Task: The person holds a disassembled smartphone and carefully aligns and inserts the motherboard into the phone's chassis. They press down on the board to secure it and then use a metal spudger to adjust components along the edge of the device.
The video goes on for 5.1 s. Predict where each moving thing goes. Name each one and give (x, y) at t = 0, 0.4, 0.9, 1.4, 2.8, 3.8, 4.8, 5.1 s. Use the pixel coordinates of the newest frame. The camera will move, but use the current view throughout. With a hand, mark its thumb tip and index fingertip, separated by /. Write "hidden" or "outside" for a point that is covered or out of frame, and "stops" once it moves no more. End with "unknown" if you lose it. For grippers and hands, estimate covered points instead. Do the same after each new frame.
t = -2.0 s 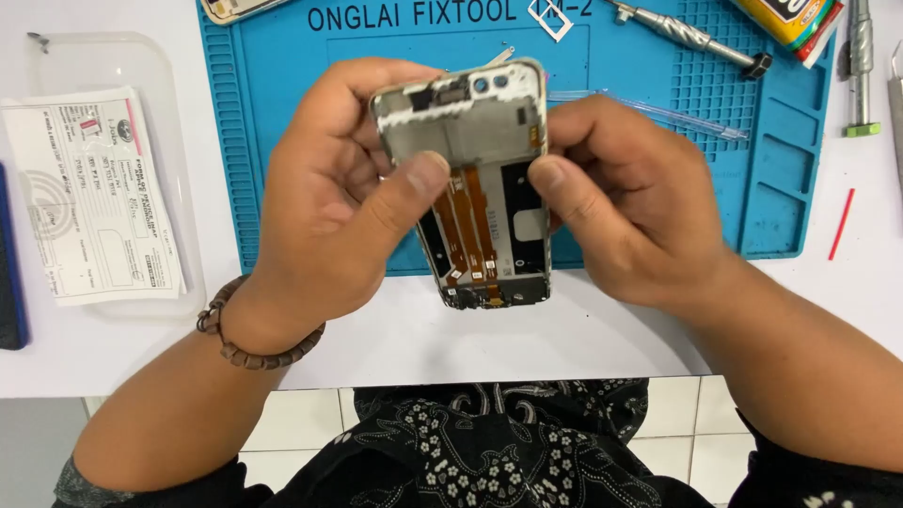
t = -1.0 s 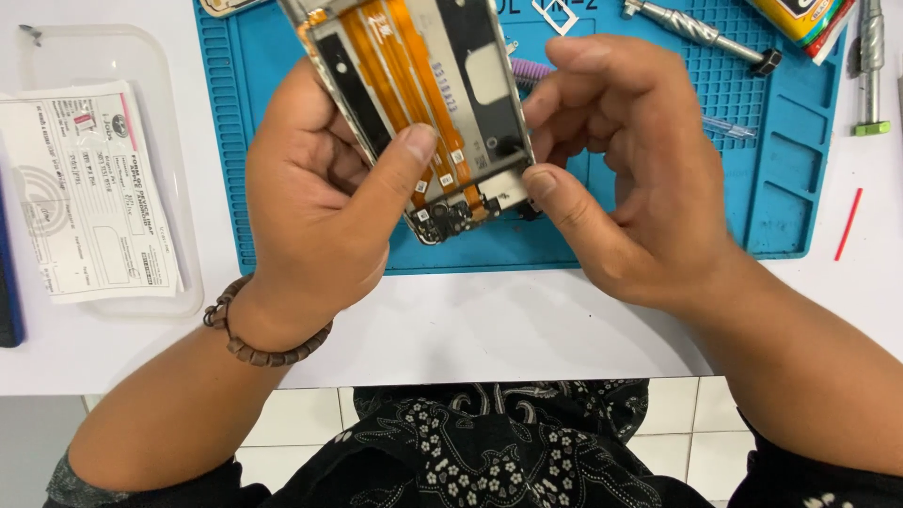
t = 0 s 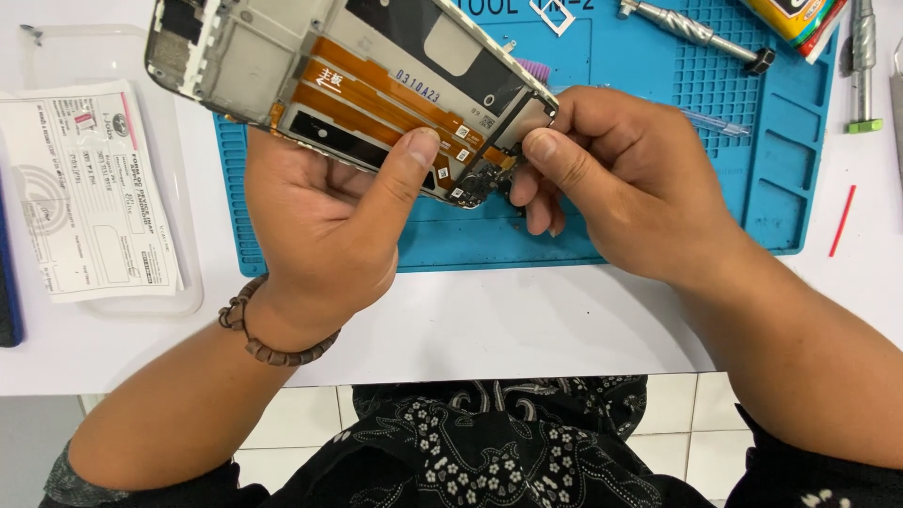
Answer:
smartphone chassis with orange flex cables: (353, 78) (344, 72) (299, 31) (316, 29) (342, 42) (425, 87) (486, 139) (498, 153)
phone motherboard: hidden (517, 170) (517, 170) (517, 170) (507, 195) (623, 72) (622, 54) (600, 49)
left hand: (422, 136)/(391, 93) (416, 125)/(379, 90) (356, 91)/(296, 30) (342, 83)/(307, 23) (349, 82)/(310, 16) (403, 106)/(392, 51) (456, 152)/(472, 96) (467, 167)/(482, 107)
right hand: (530, 139)/(530, 172) (536, 127)/(532, 160) (588, 79)/(552, 51) (581, 82)/(561, 52) (500, 226)/(503, 153) (653, 51)/(647, 48) (724, 85)/outside (640, 69)/(720, 15)

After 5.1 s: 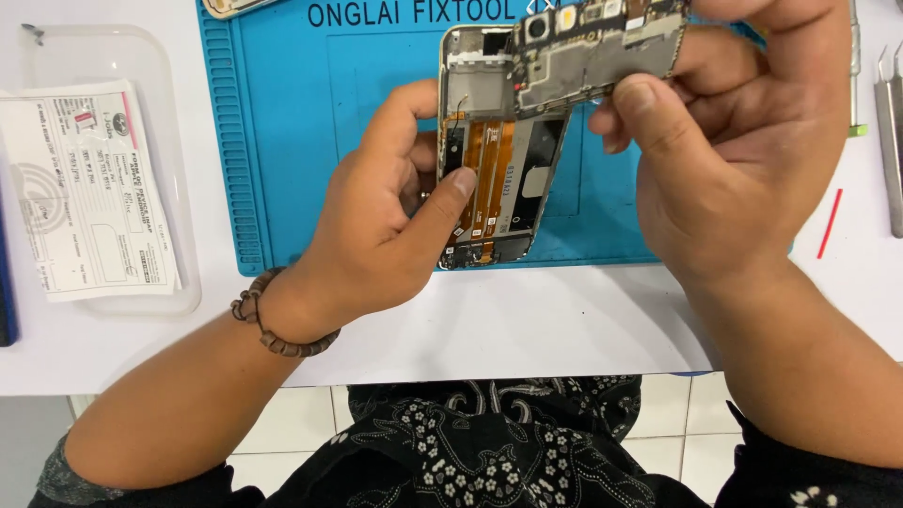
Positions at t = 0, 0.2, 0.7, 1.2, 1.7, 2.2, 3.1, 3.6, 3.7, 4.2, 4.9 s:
phone motherboard: (597, 54) (580, 78) (572, 76) (543, 91) (536, 89) (534, 91) (533, 98) stops
left hand: (466, 168)/(482, 110) (473, 173)/(479, 107) (476, 184)/(477, 119) (475, 182)/(475, 111) (471, 177)/(481, 114) (471, 177)/(472, 106) (472, 183)/(479, 109) (473, 185)/(479, 112) stops
right hand: (635, 75)/(712, 24) (614, 95)/(661, 61) (642, 79)/(654, 62) (600, 93)/(616, 81) (594, 87)/(614, 75) (591, 86)/(615, 76) (587, 95)/(604, 86) (594, 95)/(614, 78) (594, 96)/(610, 82) (590, 96)/(606, 84) (594, 99)/(604, 87)

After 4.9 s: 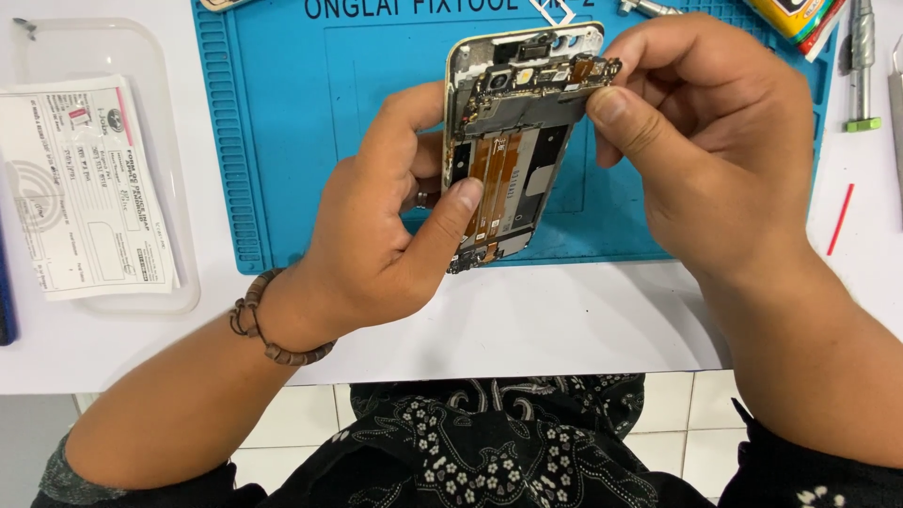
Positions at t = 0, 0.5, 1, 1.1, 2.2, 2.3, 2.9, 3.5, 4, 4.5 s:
smartphone chassis with orange flex cables: (508, 161) (509, 166) (510, 168) (510, 170) (514, 183) (516, 184) (520, 187) (500, 200) (489, 224) (483, 219)
phone motherboard: (536, 95) (535, 102) (534, 107) (534, 110) (534, 131) (535, 132) (540, 140) (508, 155) (494, 177) (491, 156)
left hand: (475, 185)/(473, 98) (478, 201)/(476, 106) (470, 192)/(469, 117) (470, 192)/(469, 118) (475, 215)/(475, 124) (477, 219)/(477, 128) (482, 236)/(490, 137) (461, 197)/(461, 170) (454, 202)/(435, 213) (455, 180)/(468, 150)
right hand: (597, 91)/(608, 78) (596, 85)/(615, 75) (596, 91)/(626, 77) (596, 97)/(631, 82) (592, 105)/(631, 98) (592, 104)/(628, 100) (588, 107)/(626, 106) (575, 151)/(593, 108) (560, 174)/(573, 154) (531, 178)/(547, 115)

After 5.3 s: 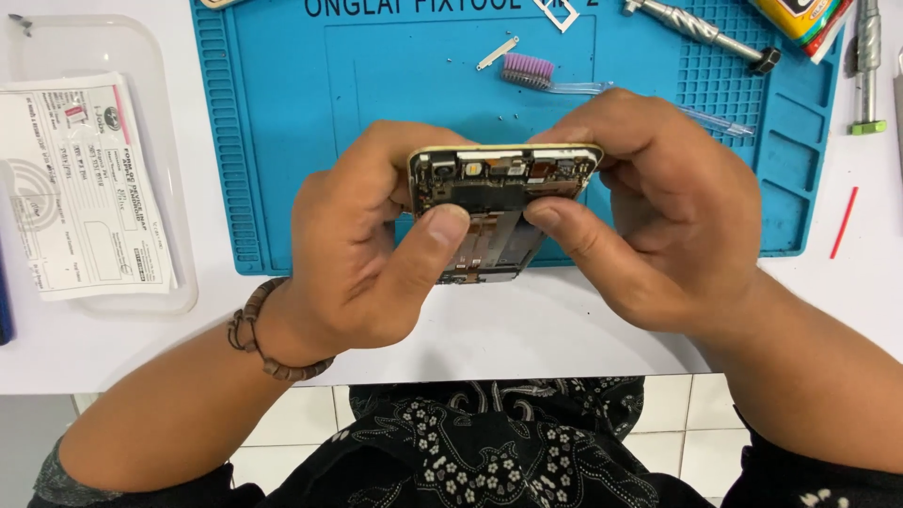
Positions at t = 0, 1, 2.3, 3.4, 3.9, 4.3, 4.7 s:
smartphone chassis with orange flex cables: (490, 223) (481, 210) (486, 200) (493, 199) stops
phone motherboard: (498, 183) (491, 169) (491, 148) (494, 151) stops
left hand: (449, 211)/(467, 165) (450, 183)/(448, 135) (493, 189)/(464, 83) (472, 180)/(469, 73) (460, 173)/(474, 72) (461, 180)/(474, 74) (453, 186)/(474, 69)
right hand: (539, 204)/(549, 150) (531, 183)/(573, 121) (529, 150)/(565, 109) (531, 147)/(571, 110) (538, 143)/(570, 109) (538, 142)/(571, 108) (540, 143)/(571, 119)

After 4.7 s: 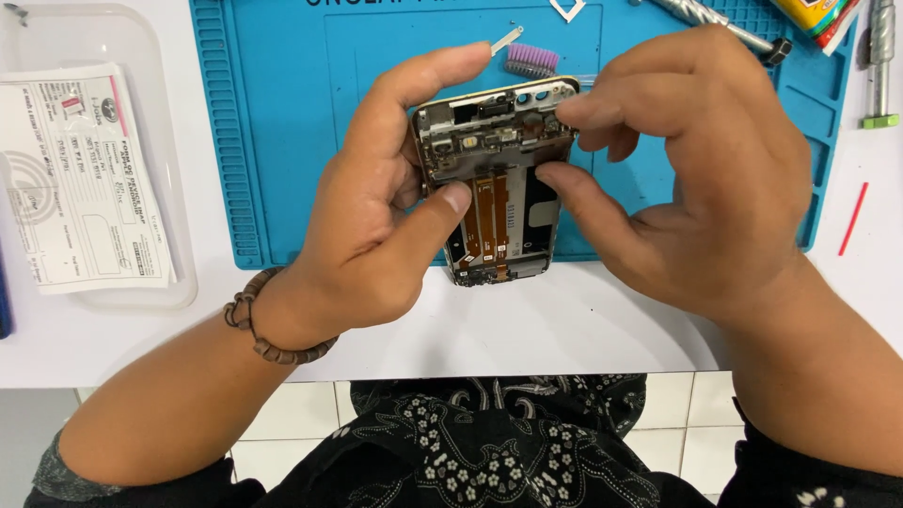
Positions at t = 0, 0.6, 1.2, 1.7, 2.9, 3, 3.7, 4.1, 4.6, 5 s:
smartphone chassis with orange flex cables: (498, 192) (499, 193) (499, 194) (499, 196) (502, 206) (502, 206) (500, 218) (496, 223) stops
phone motherboard: (499, 151) (507, 157) (515, 147) (543, 120) (510, 156) (509, 157) (504, 172) (499, 178) stops
left hand: (455, 181)/(477, 61) (447, 188)/(476, 60) (455, 174)/(475, 63) (481, 172)/(480, 62) (496, 202)/(482, 72) (495, 203)/(481, 79) (492, 219)/(484, 100) (488, 226)/(480, 109) (490, 231)/(486, 117) (489, 233)/(490, 118)
right hand: (544, 137)/(576, 113) (575, 144)/(604, 123) (587, 132)/(624, 102) (613, 110)/(655, 79) (567, 133)/(592, 115) (561, 134)/(588, 115) (556, 141)/(592, 132) (548, 144)/(578, 133) (536, 150)/(575, 137) (532, 152)/(566, 137)

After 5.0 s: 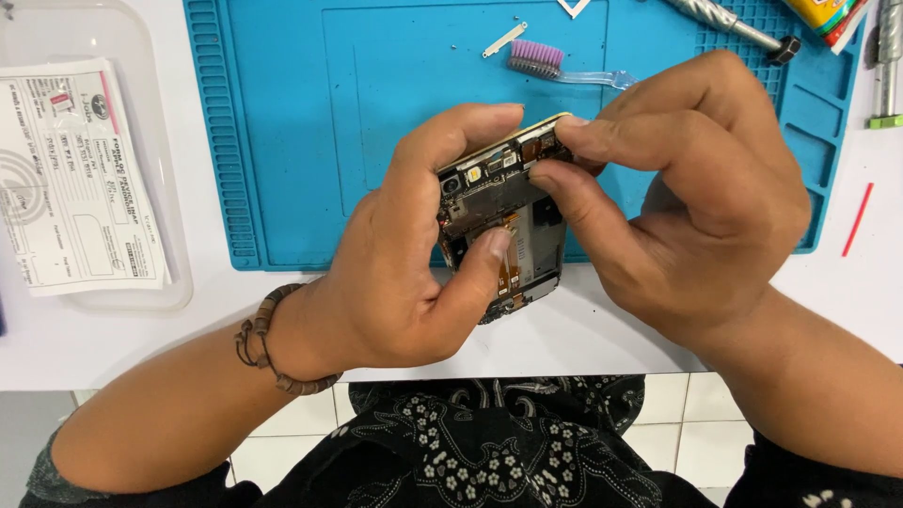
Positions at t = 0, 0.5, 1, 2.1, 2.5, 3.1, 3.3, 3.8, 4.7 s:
smartphone chassis with orange flex cables: (499, 229) (489, 232) (483, 241) (499, 267) (496, 265) (491, 264) (493, 259) (480, 243) (523, 207)
phone motherboard: (501, 185) (491, 187) (487, 188) (505, 253) (500, 245) (496, 225) (498, 222) (475, 187) (502, 162)
left hand: (494, 235)/(496, 116) (473, 207)/(480, 112) (482, 205)/(479, 103) (495, 271)/(503, 195) (492, 262)/(495, 186) (489, 242)/(487, 144) (490, 239)/(488, 142) (473, 207)/(460, 116) (428, 140)/(466, 119)
right hand: (538, 151)/(574, 136) (542, 173)/(549, 145) (539, 188)/(552, 155) (551, 243)/(542, 206) (544, 216)/(544, 204) (560, 186)/(545, 183) (558, 184)/(543, 185) (525, 202)/(578, 61) (553, 164)/(559, 157)

